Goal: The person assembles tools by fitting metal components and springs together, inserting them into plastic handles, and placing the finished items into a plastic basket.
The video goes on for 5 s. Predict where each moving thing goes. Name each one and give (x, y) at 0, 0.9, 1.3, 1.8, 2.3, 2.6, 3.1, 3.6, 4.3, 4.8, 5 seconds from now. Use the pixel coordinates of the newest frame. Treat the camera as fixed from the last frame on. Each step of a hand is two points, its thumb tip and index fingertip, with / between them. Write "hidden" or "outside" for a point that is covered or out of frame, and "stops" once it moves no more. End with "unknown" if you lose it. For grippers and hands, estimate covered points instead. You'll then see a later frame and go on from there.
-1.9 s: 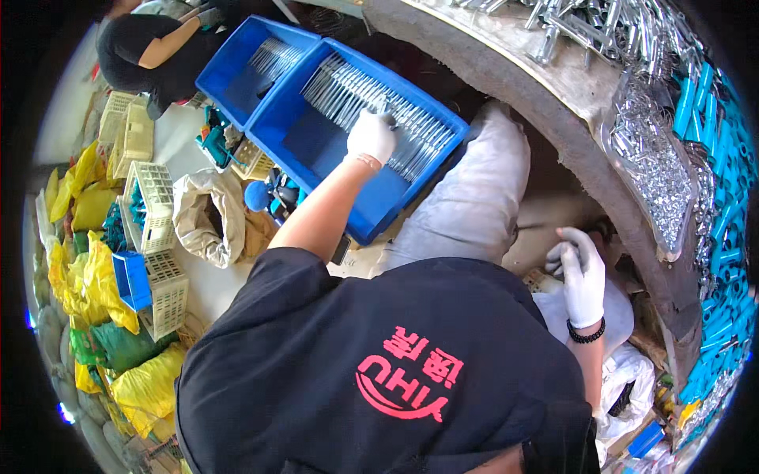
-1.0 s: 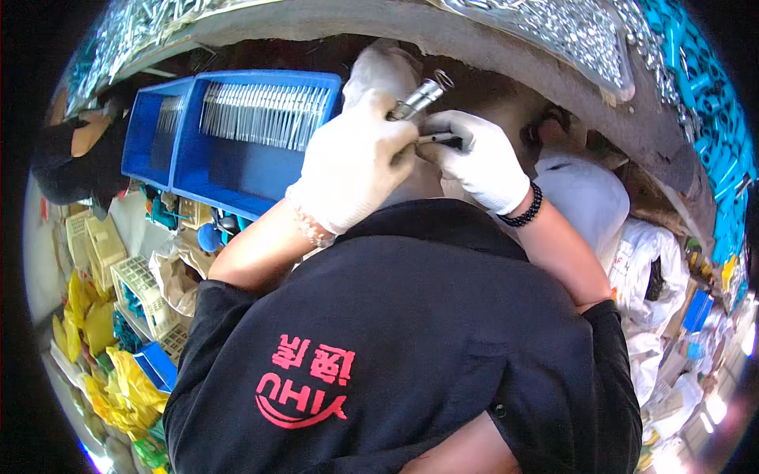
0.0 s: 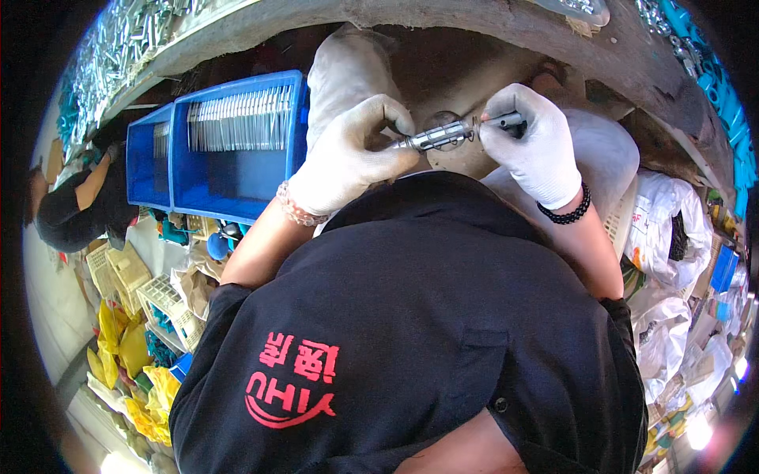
silver metal barrel tube: (415, 142) (445, 137) (422, 135) (403, 138) (385, 153) (373, 163) (378, 172) (343, 156) (334, 162) (349, 171) (357, 168)
teal slotted plastic sleeve: hidden hidden hidden (678, 27) (519, 107) (479, 130) (443, 155) (400, 78) (380, 82) (390, 103) (397, 101)
small silver metal pin: hidden hidden hidden hidden hidden hidden hidden hidden (427, 9) (397, 92) hidden
left hand: (416, 154)/(410, 135) (436, 151)/(429, 135) (396, 130)/(406, 131) (393, 140)/(403, 138) (377, 134)/(384, 140) (393, 129)/(402, 145) (406, 129)/(418, 139) (387, 100)/(419, 110) (368, 101)/(395, 117) (386, 123)/(405, 124) (391, 126)/(414, 114)
right hand: (479, 132)/(490, 120) (508, 115)/(508, 110) unknown

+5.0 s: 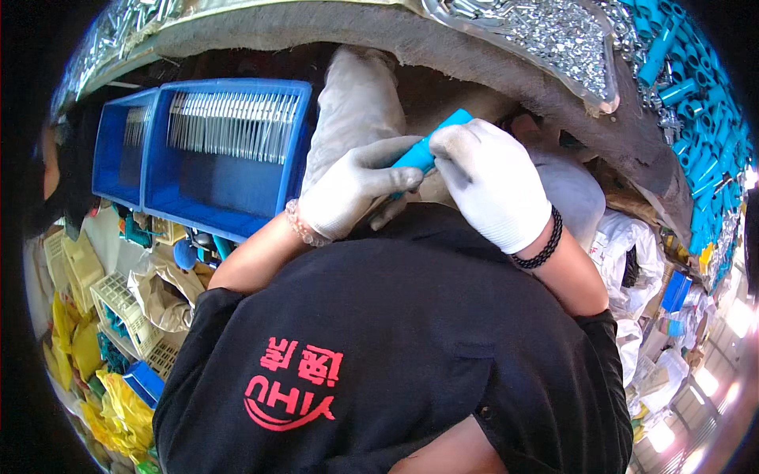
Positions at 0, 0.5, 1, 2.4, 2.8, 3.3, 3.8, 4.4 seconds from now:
silver metal barrel tube: (377, 206) (389, 200) (403, 193) (389, 200) (385, 195) (394, 205) (399, 145) (375, 188)
teal slotted plastic sleeve: (427, 149) (445, 171) (463, 111) (408, 113) (410, 102) (433, 93) (403, 39) (380, 87)
tiny silver metal fastener: hidden hidden hidden hidden (548, 35) (457, 106) hidden hidden
left hand: (423, 174)/(433, 160) (432, 201)/(444, 170) (448, 129)/(456, 102) (389, 96)/(420, 111) (392, 83)/(430, 99) (395, 69)/(463, 99) (369, 24)/(430, 49) (348, 72)/(391, 89)
right hand: (445, 164)/(441, 145) (453, 186)/(454, 156) (542, 36)/(544, 31) (537, 33)/(537, 30) (543, 32)/(548, 29) (453, 116)/(464, 106) (385, 156)/(389, 181) outside

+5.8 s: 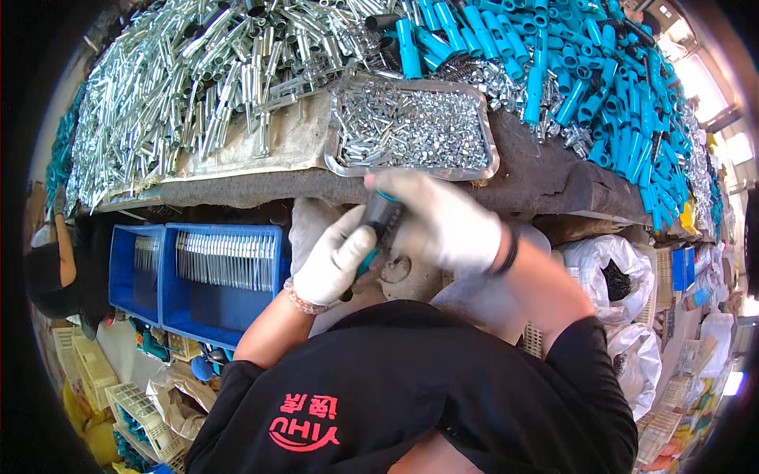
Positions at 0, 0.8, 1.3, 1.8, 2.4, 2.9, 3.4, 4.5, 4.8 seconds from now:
teal slotted plastic sleeve: (372, 243) (336, 247) (381, 248) (384, 256) (381, 255) (382, 246) (390, 274) (392, 259) (398, 252)
black ribbed grip sleeve: (382, 217) (336, 229) (388, 232) (392, 243) (390, 241) (385, 240) (398, 275) (400, 258) (392, 253)
dark coil spring: hidden (478, 63) (511, 118) (501, 130) (527, 146) (493, 190) (436, 255) (444, 236) (426, 227)
left hand: (372, 236)/(389, 219) (333, 244)/(354, 242) (384, 246)/(395, 243) (385, 259)/(393, 251) (385, 256)/(391, 251) (395, 255)/(401, 239) (403, 293)/(400, 254) (406, 283)/(402, 239) (408, 287)/(403, 227)
right hand: (405, 202)/(401, 154) (477, 76)/(472, 63) (528, 120)/(523, 108) (508, 132)/(507, 123) (535, 145)/(534, 136) (549, 159)/(549, 148) (458, 253)/(452, 245) (428, 266)/(421, 229) (398, 275)/(406, 241)

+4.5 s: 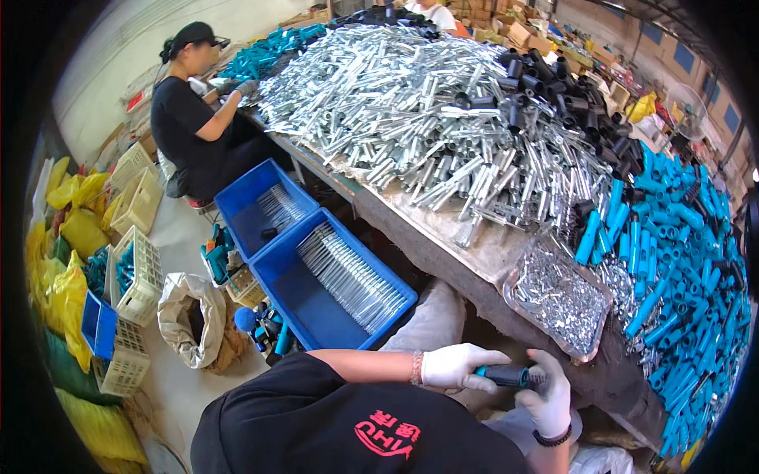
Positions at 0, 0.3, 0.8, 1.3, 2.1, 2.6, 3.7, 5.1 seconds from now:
teal slotted plastic sleeve: (491, 373) (498, 371) (499, 356) (478, 353) (451, 394) (465, 393) hidden (434, 365)
black ribbed grip sleeve: (505, 376) (494, 369) (497, 357) (477, 354) (459, 396) (475, 396) (464, 378) (415, 341)
dark coil spring: (536, 378) (528, 366) (515, 346) (496, 344) (487, 401) hidden hidden hidden
teal pistol-grip handle: hidden hidden hidden hidden (531, 413) (531, 428) (517, 380) (391, 286)
left hand: (491, 394)/(503, 364) (488, 398)/(511, 357) (501, 374)/(498, 358) (482, 367)/(486, 356) (460, 418)/(466, 393) (466, 419)/(478, 389) (468, 410)/(476, 393) (437, 364)/(449, 352)
right hand: (513, 392)/(525, 365) (496, 386)/(513, 367) (686, 389)/(678, 395) (714, 361)/(727, 355) (538, 424)/(539, 402) (521, 422)/(521, 412) (560, 443)/(545, 417) (628, 333)/(635, 329)

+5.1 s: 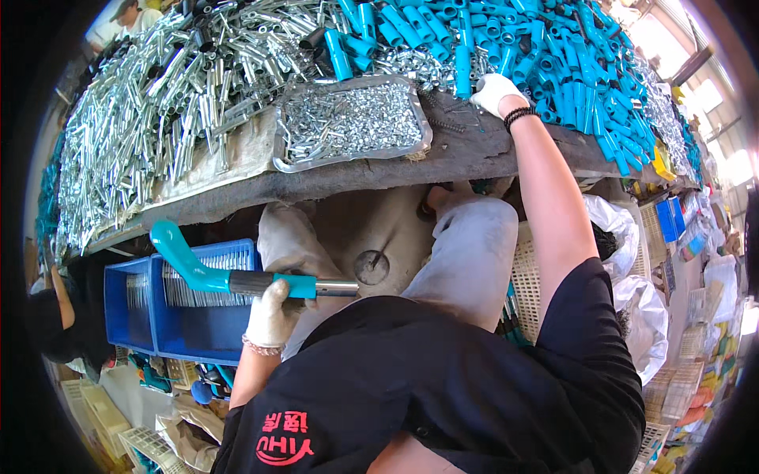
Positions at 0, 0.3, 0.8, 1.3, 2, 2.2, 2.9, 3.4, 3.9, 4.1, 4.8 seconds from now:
silver metal barrel tube: (337, 288) (322, 278) (338, 255) (336, 281) (332, 274) (335, 276) (329, 285) (336, 275) (342, 274) stops
teal slotted plastic sleeve: (288, 286) (276, 287) (290, 268) (288, 291) (285, 286) (287, 288) (280, 296) (287, 287) (292, 284) stops
black ribbed grip sleeve: (251, 283) (245, 295) (257, 277) (252, 298) (251, 294) (250, 297) (248, 303) (256, 295) (263, 293) stops
teal pistol-grip handle: (187, 263) (194, 290) (210, 274) (199, 297) (200, 293) (190, 299) (191, 309) (198, 301) (207, 299) stops
short metal nozzle: hidden hidden (379, 247) (376, 270) (368, 266) (367, 266) (369, 273) (374, 266) stops
left hand: (281, 284)/(295, 262) (275, 289)/(282, 266) (282, 263)/(309, 250) (289, 291)/(314, 270) (289, 282)/(303, 262) (291, 289)/(306, 268) (326, 293)/(324, 277) (327, 284)/(330, 270) (334, 283)/(335, 268) stops
right hand: (474, 102)/(480, 94) (476, 112)/(485, 107) (372, 260)/(375, 239) (371, 277)/(373, 262) (359, 277)/(365, 261) (358, 260)/(362, 269) (362, 286)/(365, 267) (370, 271)/(369, 260) (376, 260)/(376, 262) (375, 260)/(373, 262) (370, 269)/(375, 260)

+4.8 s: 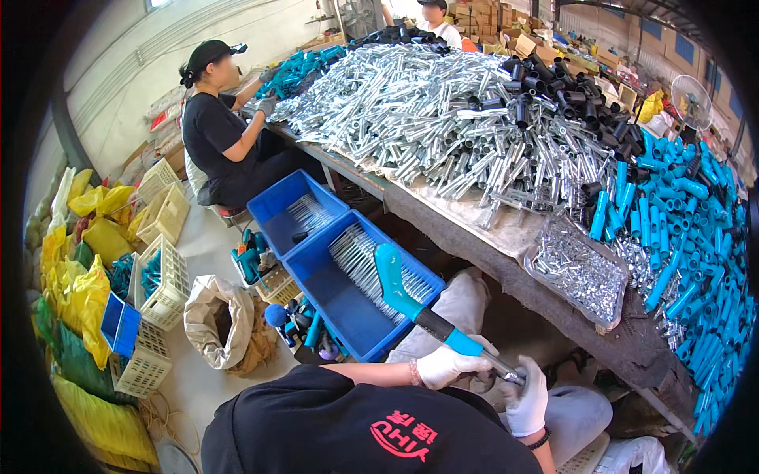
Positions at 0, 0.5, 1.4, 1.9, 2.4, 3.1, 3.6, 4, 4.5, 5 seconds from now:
silver metal barrel tube: (498, 364) (494, 371) (508, 368) (498, 369) hidden hidden hidden hidden (514, 367) (508, 358)
teal slotted plastic sleeve: (460, 341) (461, 345) (524, 375) (511, 371) hidden hidden hidden (513, 369) (540, 388) (535, 378)
black ribbed grip sleeve: (434, 325) (439, 325) (536, 377) (523, 372) hidden hidden hidden (518, 373) (562, 404) (559, 397)
teal pistol-grip handle: (394, 284) (408, 277) (565, 385) (548, 377) hidden hidden hidden (546, 389) (598, 432) (595, 424)
short metal nozzle: (516, 378) (508, 388) (498, 366) (488, 367) hidden hidden hidden hidden hidden hidden
left hand: (489, 364)/(495, 356) (490, 372)/(494, 366) (512, 322)/(515, 323) (509, 319)/(514, 321) (512, 365)/(524, 353) (506, 369)/(509, 368) (498, 378)/(504, 376) (505, 381)/(520, 370) (499, 372)/(513, 361) (500, 361)/(509, 351)
right hand: (513, 377)/(517, 374) (490, 393)/(508, 384) (565, 388)/(573, 375) (547, 378)/(557, 371) (518, 384)/(523, 376) (502, 376)/(506, 377) (501, 390)/(502, 389) (544, 410)/(553, 402) (584, 455)/(592, 433) (579, 445)/(588, 429)

